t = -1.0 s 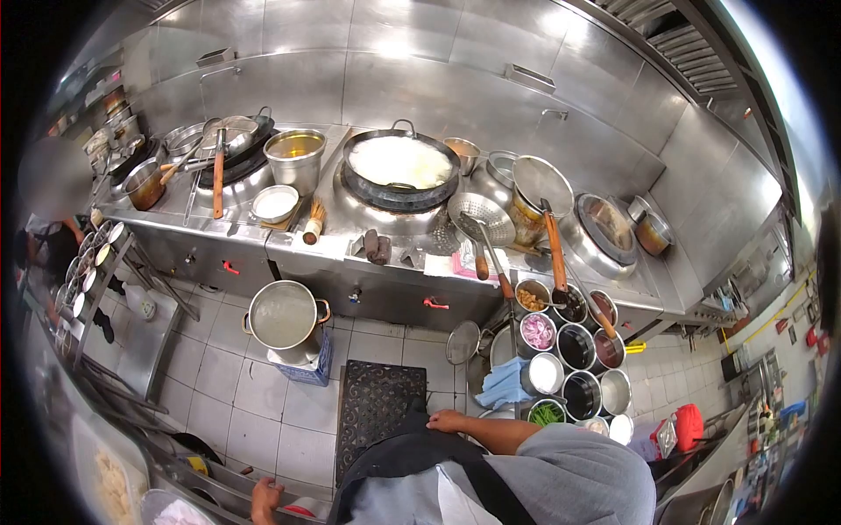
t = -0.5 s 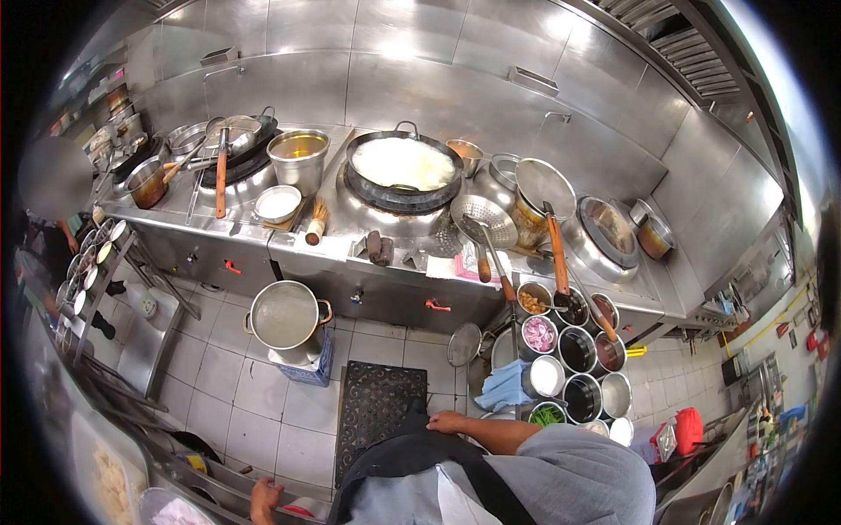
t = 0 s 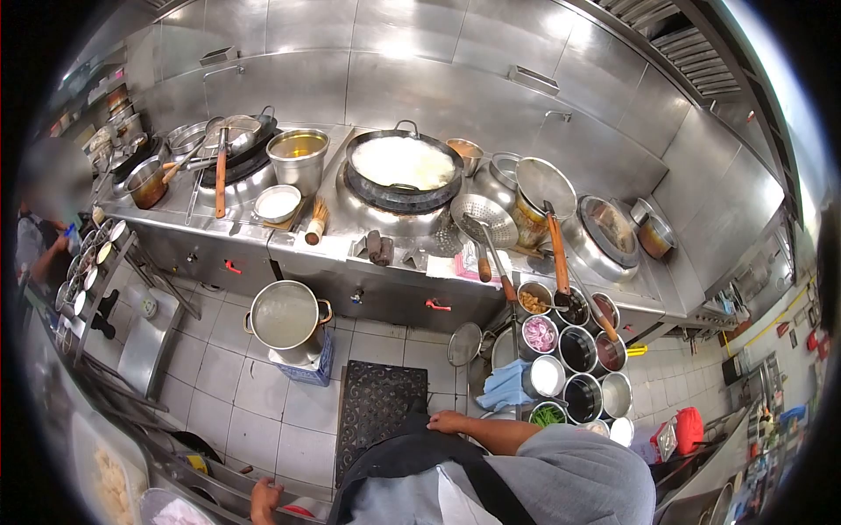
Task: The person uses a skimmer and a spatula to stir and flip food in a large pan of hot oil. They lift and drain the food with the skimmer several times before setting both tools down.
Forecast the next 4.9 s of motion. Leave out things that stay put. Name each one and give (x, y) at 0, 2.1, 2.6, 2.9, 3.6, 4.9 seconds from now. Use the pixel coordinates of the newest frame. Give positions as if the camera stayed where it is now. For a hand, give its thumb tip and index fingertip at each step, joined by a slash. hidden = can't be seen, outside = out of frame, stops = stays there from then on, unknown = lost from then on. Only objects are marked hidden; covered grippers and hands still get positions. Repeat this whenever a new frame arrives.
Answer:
long metal wok spatula: (497, 259) (497, 259) (500, 248) (504, 247) (474, 181) (434, 176)
left hand: (281, 488)/(271, 481) (322, 420)/(323, 421) (342, 392)/(341, 393) (326, 361)/(324, 363) (314, 361)/(313, 362) (312, 400)/(314, 401)
right hand: (425, 427)/(428, 424) (489, 276)/(500, 263) (517, 289)/(524, 270) (521, 281)/(527, 277) (512, 183)/(508, 183) (461, 209)/(461, 199)

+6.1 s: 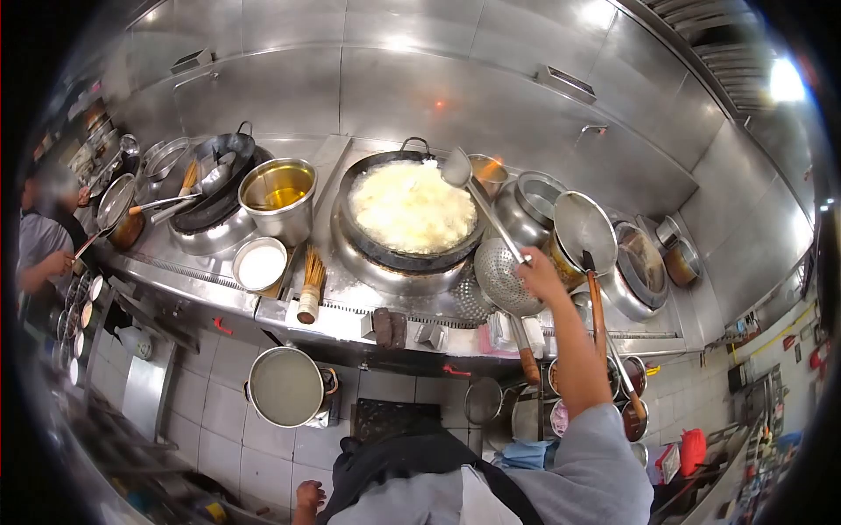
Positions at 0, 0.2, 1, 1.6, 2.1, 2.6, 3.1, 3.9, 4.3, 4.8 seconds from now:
long metal wok spatula: (491, 218) (509, 211) (463, 243) (498, 223) (464, 218) (485, 220) (449, 216) (469, 218) (444, 232) (458, 229)
left hand: (328, 497)/(325, 490) (329, 498)/(327, 491) (328, 501)/(327, 496) (317, 487)/(318, 485) (311, 471)/(313, 470) (323, 497)/(328, 496) (330, 497)/(337, 495) (323, 498)/(320, 495) (323, 503)/(322, 497) (325, 508)/(325, 501)
right hand: (516, 268)/(520, 255) (529, 236)/(530, 224) (477, 259)/(473, 260) (519, 270)/(522, 248) (492, 271)/(490, 249) (522, 269)/(522, 247) (467, 245)/(467, 241) (491, 248)/(490, 233) (457, 255)/(454, 250) (474, 265)/(472, 247)

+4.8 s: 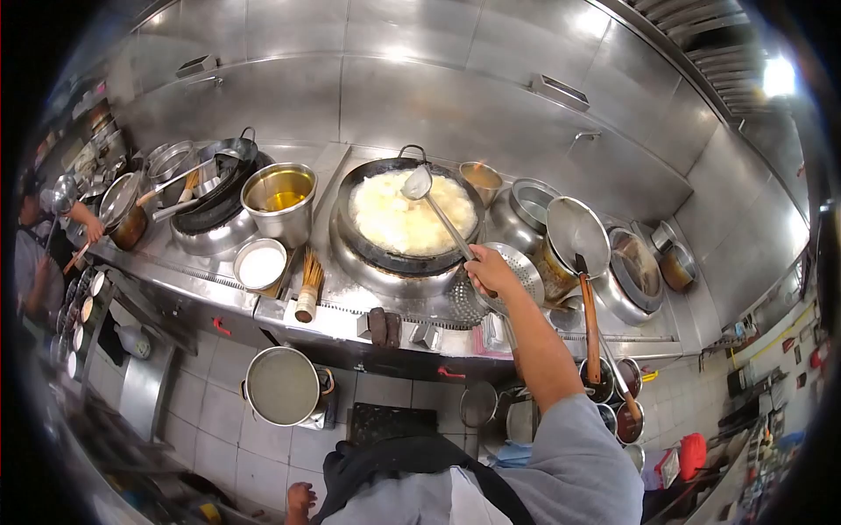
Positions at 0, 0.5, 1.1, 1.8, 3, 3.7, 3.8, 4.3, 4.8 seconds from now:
long metal wok spatula: (451, 231) (448, 244) (446, 242) (463, 266) (421, 253) (446, 232) (441, 240) (467, 246) (469, 271)
left hand: (319, 507)/(319, 501) (319, 500)/(319, 495) (322, 487)/(323, 484) (314, 476)/(314, 475) (317, 478)/(317, 476) (314, 476)/(315, 474) (313, 476)/(315, 474) (315, 486)/(317, 484) (318, 478)/(317, 474)
right hand: (466, 265)/(464, 249) (478, 281)/(476, 258) (480, 287)/(479, 262) (508, 315)/(504, 291) (461, 294)/(456, 270) (452, 258)/(452, 257) (444, 261)/(444, 260) (503, 289)/(500, 270) (511, 319)/(507, 295)

